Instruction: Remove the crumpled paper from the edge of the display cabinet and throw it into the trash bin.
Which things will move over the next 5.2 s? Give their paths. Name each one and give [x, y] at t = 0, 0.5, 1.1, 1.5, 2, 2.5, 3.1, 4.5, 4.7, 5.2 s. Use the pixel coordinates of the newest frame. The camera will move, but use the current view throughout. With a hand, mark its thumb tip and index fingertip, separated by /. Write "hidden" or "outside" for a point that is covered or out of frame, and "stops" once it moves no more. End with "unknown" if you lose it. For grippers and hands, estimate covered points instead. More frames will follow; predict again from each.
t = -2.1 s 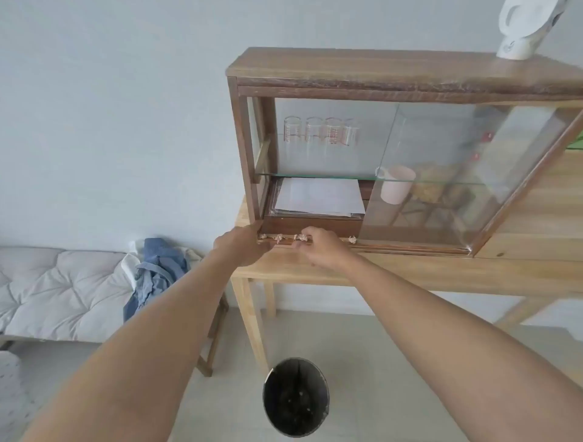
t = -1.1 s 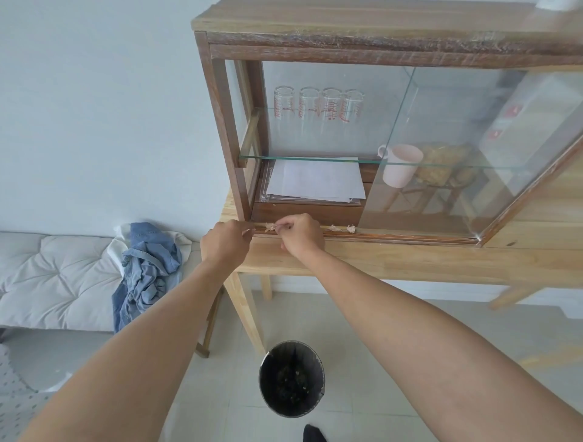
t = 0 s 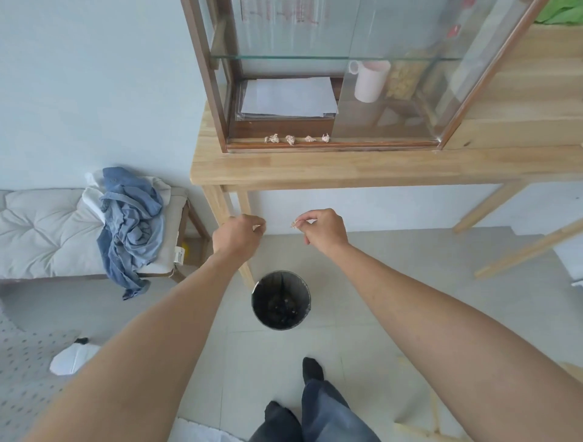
small crumpled paper ball: [257, 227] [275, 263] hidden hidden hidden hidden hidden hidden hidden hidden
small crumpled paper ball: [296, 224] [295, 264] hidden hidden hidden hidden hidden hidden hidden hidden
small crumpled paper ball: [272, 139] [272, 139] [272, 139] [272, 139] [272, 139] [272, 139] [270, 140] [263, 223] [262, 241] [277, 272]
small crumpled paper ball: [290, 139] [290, 139] [290, 139] [290, 139] [290, 139] [290, 139] [291, 140] [299, 226] [297, 239] [292, 277]
left hand: [258, 224]/[265, 226] [272, 262]/[278, 267] [275, 244]/[273, 240] [262, 213]/[259, 204] [253, 168]/[251, 158] [268, 143]/[258, 142] [275, 134]/[269, 142] [267, 217]/[266, 220] [266, 234]/[265, 239] [271, 250]/[265, 246]
right hand: [301, 222]/[296, 227] [302, 265]/[300, 268] [305, 245]/[304, 243] [303, 216]/[303, 213] [301, 174]/[300, 171] [291, 148]/[292, 142] [291, 141]/[290, 139] [297, 225]/[297, 229] [296, 238]/[297, 244] [297, 257]/[300, 254]

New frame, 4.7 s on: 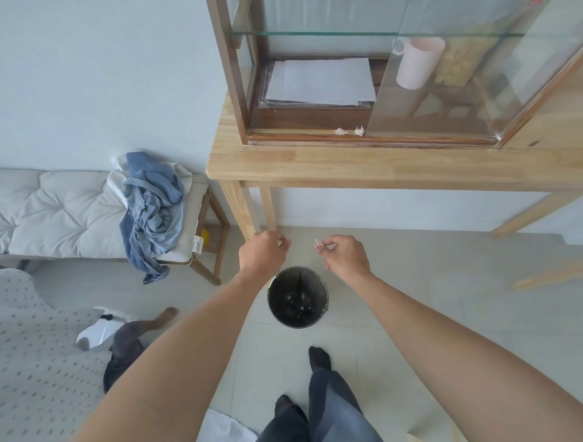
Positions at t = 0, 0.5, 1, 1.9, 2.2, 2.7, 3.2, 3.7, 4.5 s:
small crumpled paper ball: [281, 242] [294, 276] hidden hidden hidden hidden hidden hidden hidden
small crumpled paper ball: [319, 243] [310, 282] hidden hidden hidden hidden hidden hidden hidden
small crumpled paper ball: [341, 131] [341, 131] [341, 131] [341, 131] [341, 131] [341, 131] [333, 133] [310, 155] [287, 243]
small crumpled paper ball: [359, 131] [359, 131] [359, 131] [359, 131] [359, 131] [360, 131] [359, 134] [350, 153] [324, 247]
left hand: [286, 235]/[284, 240] [290, 251]/[284, 246] [288, 231]/[281, 223] [285, 165]/[275, 154] [306, 146]/[297, 136] [339, 134]/[333, 124] [340, 126]/[340, 128] [321, 146]/[318, 148] [294, 236]/[296, 237]
right hand: [318, 242]/[319, 248] [318, 262]/[320, 257] [318, 241]/[323, 236] [350, 166]/[353, 160] [352, 140]/[354, 131] [359, 130]/[354, 117] [365, 132]/[358, 131] [357, 152]/[349, 152] [326, 244]/[323, 246]

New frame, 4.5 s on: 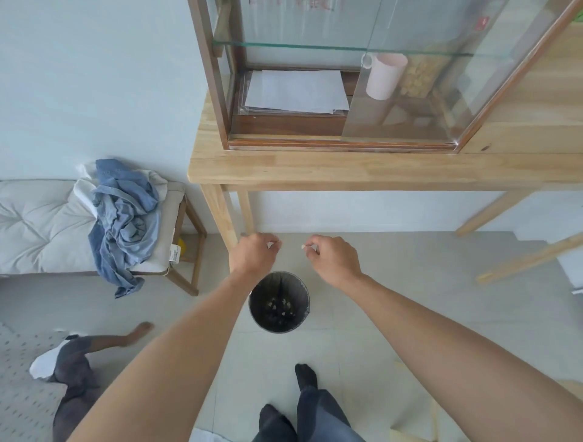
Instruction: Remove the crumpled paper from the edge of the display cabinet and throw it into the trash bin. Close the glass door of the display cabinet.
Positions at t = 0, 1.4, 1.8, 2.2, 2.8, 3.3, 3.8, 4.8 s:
sliding glass cabinet door: [431, 55] [431, 55] [431, 55] [436, 58] [405, 62] [380, 58] [372, 58] [363, 62]
left hand: [277, 238]/[279, 238] [272, 182]/[266, 167] [268, 144]/[256, 123] [250, 121]/[197, 75] [249, 126]/[204, 64] [242, 127]/[203, 62] [239, 125]/[202, 62] [237, 132]/[203, 66]
right hand: [308, 244]/[306, 246] [340, 183]/[343, 172] [366, 139]/[372, 113] [406, 98]/[399, 26] [367, 91]/[364, 24] [324, 89]/[311, 23] [307, 92]/[297, 21] [345, 100]/[338, 17]

